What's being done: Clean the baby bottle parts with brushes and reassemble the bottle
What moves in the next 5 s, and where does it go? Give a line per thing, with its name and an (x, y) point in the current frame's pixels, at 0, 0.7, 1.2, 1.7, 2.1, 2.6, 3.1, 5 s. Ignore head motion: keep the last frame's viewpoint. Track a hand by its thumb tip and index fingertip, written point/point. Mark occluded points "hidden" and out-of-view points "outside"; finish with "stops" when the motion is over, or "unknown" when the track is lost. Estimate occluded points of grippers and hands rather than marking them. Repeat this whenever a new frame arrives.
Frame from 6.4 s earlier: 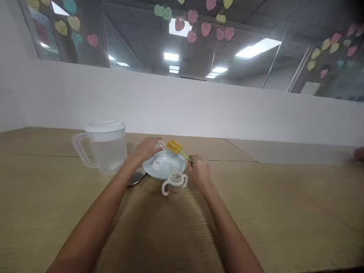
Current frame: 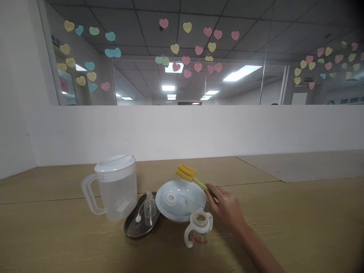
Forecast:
yellow sponge brush with green handle: (196, 180) (197, 176) (199, 178) (199, 179) (199, 180) (198, 189) (199, 187) (194, 179)
clear silicone nipple: hidden hidden hidden (182, 188) (178, 174) (179, 184) (179, 181) hidden
right hand: (208, 191)/(205, 187) (210, 187)/(207, 184) (210, 188)/(208, 188) (210, 189)/(208, 190) (210, 190)/(208, 191) (208, 198)/(207, 198) (209, 195)/(208, 196) (204, 189)/(202, 183)

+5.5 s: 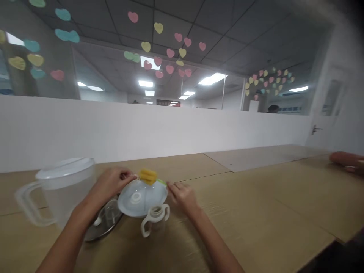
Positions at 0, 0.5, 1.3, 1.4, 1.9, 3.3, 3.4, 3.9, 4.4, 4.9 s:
clear silicone nipple: (137, 176) (95, 223) (98, 229) (96, 229) (101, 228) stops
white screw collar ring: (136, 198) (136, 198) (136, 198) (136, 198) (136, 198) (145, 175) (146, 175) (148, 181) (151, 179) (144, 179)
left hand: (138, 175)/(133, 180) (96, 218)/(98, 217) (101, 226)/(102, 219) (98, 224)/(100, 218) (117, 204)/(113, 200) (145, 173)/(148, 170) (146, 173)/(149, 170) (151, 178)/(151, 176) (154, 186)/(155, 174) (148, 173)/(147, 175)
right hand: (169, 189)/(166, 184) (174, 189)/(172, 187) (173, 191)/(172, 190) (173, 191)/(172, 190) (173, 191)/(172, 190) (172, 192)/(170, 186) (173, 191)/(170, 186) (173, 191)/(173, 191) (176, 189)/(177, 193) (172, 191)/(173, 191)

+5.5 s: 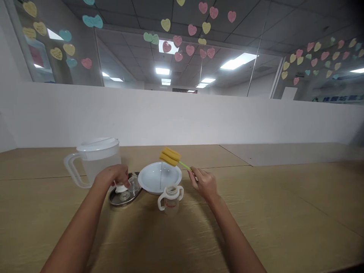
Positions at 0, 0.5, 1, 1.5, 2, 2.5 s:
white screw collar ring: (121, 188) (123, 195) (125, 197) (125, 195) stops
left hand: (128, 188)/(126, 183) (129, 195)/(129, 189) (132, 197)/(133, 185) (159, 171)/(157, 164) (159, 180)/(165, 181) (159, 183)/(164, 184)

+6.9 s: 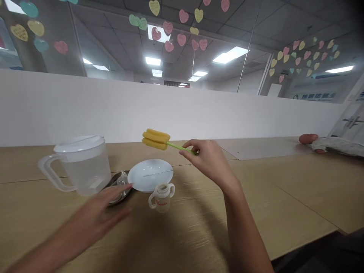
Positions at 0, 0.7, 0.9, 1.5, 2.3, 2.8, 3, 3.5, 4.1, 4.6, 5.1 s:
yellow sponge brush with green handle: (169, 144) (169, 138) (173, 140) (172, 153) (167, 162) (161, 160) (160, 158) (159, 158) (154, 157) (166, 155) (191, 142)
baby bottle with white handles: (162, 198) (163, 195) (159, 189) (138, 148) (145, 155) (153, 158) (149, 156) (147, 161) (143, 158) (144, 157) (137, 161)
left hand: (124, 209)/(125, 187) (166, 203)/(168, 184) (163, 195)/(164, 174) (150, 151)/(143, 126) (149, 159)/(159, 145) (158, 162)/(164, 150) (154, 159)/(155, 144) (154, 164)/(157, 149) (150, 162)/(151, 147) (151, 162)/(153, 145) (143, 164)/(154, 161)
right hand: (182, 150)/(182, 153) (183, 148)/(182, 152) (188, 149)/(186, 151) (187, 159)/(193, 172) (175, 164)/(180, 173) (167, 162)/(169, 165) (167, 157)/(178, 169) (164, 159)/(155, 158) (163, 160)/(157, 162) (179, 152)/(176, 158) (204, 142)/(202, 145)

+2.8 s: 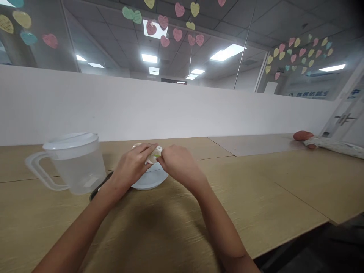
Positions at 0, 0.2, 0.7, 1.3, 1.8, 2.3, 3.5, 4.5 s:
yellow sponge brush with green handle: (155, 157) (154, 154) (152, 155) (148, 154) (159, 151) (186, 137) (175, 167) (173, 170)
baby bottle with white handles: (146, 154) (141, 152) (140, 157) (136, 154) (138, 154) (131, 159) (168, 192) (162, 198)
left hand: (152, 159)/(159, 147) (148, 156)/(150, 140) (148, 161)/(151, 146) (145, 160)/(145, 144) (146, 159)/(148, 142) (138, 162)/(150, 159) (170, 201)/(181, 171) (159, 203)/(171, 170)
right hand: (161, 158)/(163, 162) (161, 154)/(173, 165) (158, 155)/(149, 155) (158, 156)/(151, 159) (173, 147)/(170, 154) (199, 137)/(197, 140) (180, 176)/(182, 177) (180, 167)/(184, 169)

